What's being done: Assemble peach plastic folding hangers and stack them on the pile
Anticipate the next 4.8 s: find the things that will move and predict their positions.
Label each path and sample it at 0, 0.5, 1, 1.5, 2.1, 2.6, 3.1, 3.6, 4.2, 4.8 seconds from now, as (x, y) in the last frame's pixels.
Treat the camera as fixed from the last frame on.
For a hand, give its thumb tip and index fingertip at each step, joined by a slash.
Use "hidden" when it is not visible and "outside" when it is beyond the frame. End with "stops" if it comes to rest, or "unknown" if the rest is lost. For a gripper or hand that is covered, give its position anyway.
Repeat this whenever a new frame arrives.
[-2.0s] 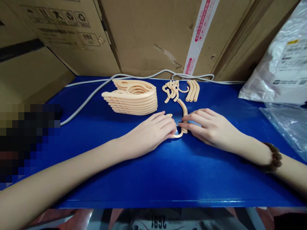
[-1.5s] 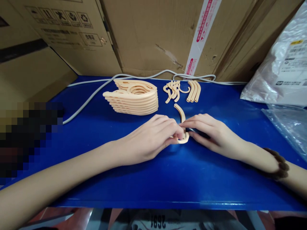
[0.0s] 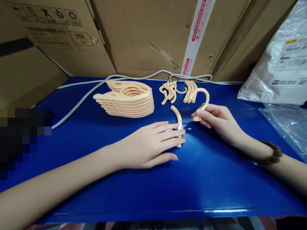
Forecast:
peach plastic hanger hook: (206, 102) (204, 104) (203, 108) (201, 111) (199, 112) (197, 112) (197, 113) (196, 114) (194, 118) (192, 123)
peach curved hanger arm: (180, 125) (161, 130) (159, 132) (164, 136) (159, 132) (162, 133) (162, 134) (163, 136) (161, 137) (156, 125)
left hand: (177, 159)/(184, 143) (168, 133)/(164, 124) (168, 135)/(156, 133) (173, 139)/(163, 136) (169, 135)/(161, 131) (172, 137)/(164, 134) (171, 136)/(166, 135) (175, 139)/(168, 134) (175, 142)/(166, 137) (166, 125)/(159, 125)
right hand: (195, 111)/(193, 119) (193, 115)/(189, 119) (192, 116)/(194, 118) (192, 119)/(186, 119) (193, 121)/(189, 103) (194, 121)/(187, 100) (193, 123)/(187, 99) (193, 123)/(186, 100) (192, 128)/(182, 102) (187, 131)/(178, 111)

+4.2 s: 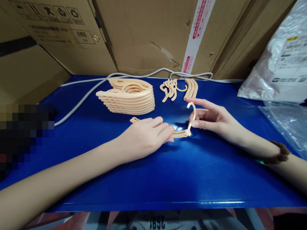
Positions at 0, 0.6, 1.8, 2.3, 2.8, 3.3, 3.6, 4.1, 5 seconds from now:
peach plastic hanger hook: (194, 114) (192, 120) (193, 112) (193, 114) (194, 114) (194, 115) stops
peach curved hanger arm: (162, 133) (157, 121) (161, 130) stops
left hand: (176, 137)/(167, 133) (167, 120)/(160, 121) (174, 131)/(172, 127) (172, 133)/(173, 124) (171, 134)/(172, 126) (172, 134)/(172, 126) (173, 136)/(173, 129) (173, 135)/(173, 128) (174, 135)/(167, 132)
right hand: (192, 124)/(183, 99) (187, 128)/(178, 108) (189, 119)/(184, 99) (190, 121)/(184, 102) (189, 122)/(184, 104) (189, 122)/(184, 104) (188, 123)/(184, 106) stops

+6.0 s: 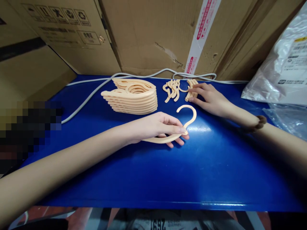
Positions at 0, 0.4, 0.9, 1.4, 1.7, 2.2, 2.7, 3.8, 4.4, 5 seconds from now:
peach plastic hanger hook: (194, 116) (183, 112) (180, 108) (181, 106) (181, 106) (181, 107) (182, 108) stops
peach curved hanger arm: (197, 88) (192, 91) (200, 96) (204, 108) (202, 113) (203, 127) (199, 128) (202, 129) (203, 128) (205, 129)
left hand: (187, 132)/(188, 137) (186, 126)/(186, 127) (180, 119)/(184, 119) (180, 119)/(185, 117) (179, 120)/(185, 117) (179, 120)/(187, 119) (179, 120)/(185, 119) (180, 121)/(185, 120) (180, 122)/(186, 121) (181, 126)/(187, 125)
right hand: (189, 99)/(187, 91) (187, 96)/(184, 91) (199, 100)/(197, 95) (212, 112)/(201, 103) (199, 116)/(197, 114) (197, 126)/(198, 132) (186, 130)/(188, 129) (186, 130)/(187, 128) (187, 131)/(187, 126) (188, 130)/(189, 125)

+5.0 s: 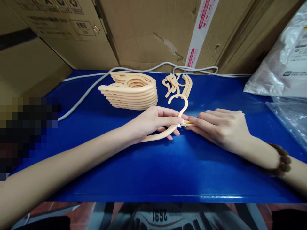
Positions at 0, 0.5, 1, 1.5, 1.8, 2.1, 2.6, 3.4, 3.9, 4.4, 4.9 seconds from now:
peach plastic hanger hook: (186, 103) (186, 104) (186, 102) (186, 100) (186, 101) (187, 101) (187, 103) (189, 105) (196, 110) (189, 107) (189, 106)
peach curved hanger arm: (159, 136) (159, 136) (160, 133) (161, 133) (162, 133) (163, 132) (163, 132) (162, 133) (155, 133) (155, 129) (155, 129)
peach curved hanger arm: (208, 123) (208, 125) (207, 129) (208, 129) (209, 129) (209, 130) (208, 132) (207, 129) (200, 123) (193, 111) (193, 109)
left hand: (183, 121)/(189, 120) (184, 123)/(189, 121) (182, 120)/(189, 117) (183, 117)/(189, 115) (182, 118)/(189, 113) (182, 118)/(188, 114) (181, 120)/(188, 118) (181, 122)/(189, 121) (180, 132)/(183, 121) (182, 131)/(179, 122) (183, 131)/(181, 119)
right hand: (190, 125)/(191, 120) (188, 128)/(191, 123) (187, 130)/(189, 125) (187, 129)/(189, 126) (188, 128)/(193, 129) (188, 128)/(197, 132) (187, 130)/(197, 134) (188, 131)/(190, 129) (186, 131)/(197, 124) (187, 128)/(193, 97) (187, 130)/(185, 114)

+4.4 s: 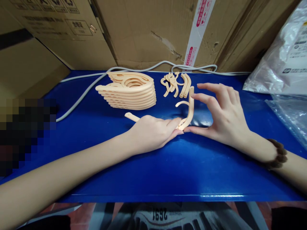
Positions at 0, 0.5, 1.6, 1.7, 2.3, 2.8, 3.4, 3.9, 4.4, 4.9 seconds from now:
peach plastic hanger hook: (188, 106) (187, 105) (190, 112) (190, 111) (190, 110) (190, 111) (194, 110) stops
peach curved hanger arm: (153, 128) (154, 128) (194, 131) (194, 129) (196, 123) (196, 122) (201, 121) stops
peach curved hanger arm: (191, 110) (191, 108) (194, 105) (194, 105) (194, 105) (194, 106) (198, 105) stops
small peach hanger clip: hidden hidden hidden hidden hidden hidden (177, 90) (177, 90) (178, 90) (175, 99)
left hand: (181, 130)/(178, 121) (181, 130)/(180, 118) (183, 132)/(178, 126) (182, 129)/(177, 124) (174, 122)/(177, 118) (174, 123)/(178, 119) (183, 128)/(186, 104) (186, 136)/(180, 98) (186, 136)/(184, 101) (183, 124)/(179, 104)
right hand: (186, 127)/(192, 96) (186, 129)/(184, 113) (201, 113)/(196, 117) (201, 112)/(195, 116) (202, 109)/(195, 112) (201, 107)/(195, 112) (204, 106)/(198, 110) stops

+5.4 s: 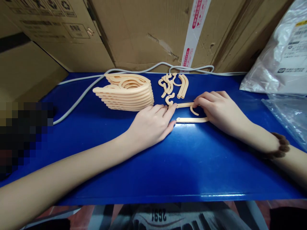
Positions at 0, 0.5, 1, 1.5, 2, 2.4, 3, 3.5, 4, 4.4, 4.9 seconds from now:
peach plastic hanger hook: (191, 109) (191, 109) (191, 109) (188, 112) (188, 103) (197, 97) (192, 104) (192, 104) (192, 104) (193, 101) (191, 103)
peach curved hanger arm: (197, 103) (196, 104) (195, 105) (193, 107) (192, 101) (205, 93) (198, 100) (197, 101) (198, 101) stops
small peach hanger clip: (168, 101) (166, 113) (166, 128) (167, 124) (168, 118) (167, 116) (167, 117) (167, 116) (168, 116) (168, 118) (167, 123)
left hand: (175, 120)/(175, 104) (179, 126)/(163, 131) (175, 129)/(162, 126) (169, 125)/(164, 127) (169, 118)/(165, 121) (170, 117)/(166, 119) (171, 118)/(166, 121) (171, 117)/(167, 119) (171, 118)/(167, 120) (170, 118)/(166, 121) (173, 127)/(163, 124)
right hand: (204, 107)/(195, 108) (203, 106)/(195, 108) (201, 106)/(194, 108) (192, 115)/(189, 109) (186, 125)/(188, 122) (187, 127)/(189, 124) (187, 127)/(187, 122) (188, 126)/(187, 123) (188, 124)/(186, 120) (188, 123)/(185, 119) (187, 126)/(184, 120)

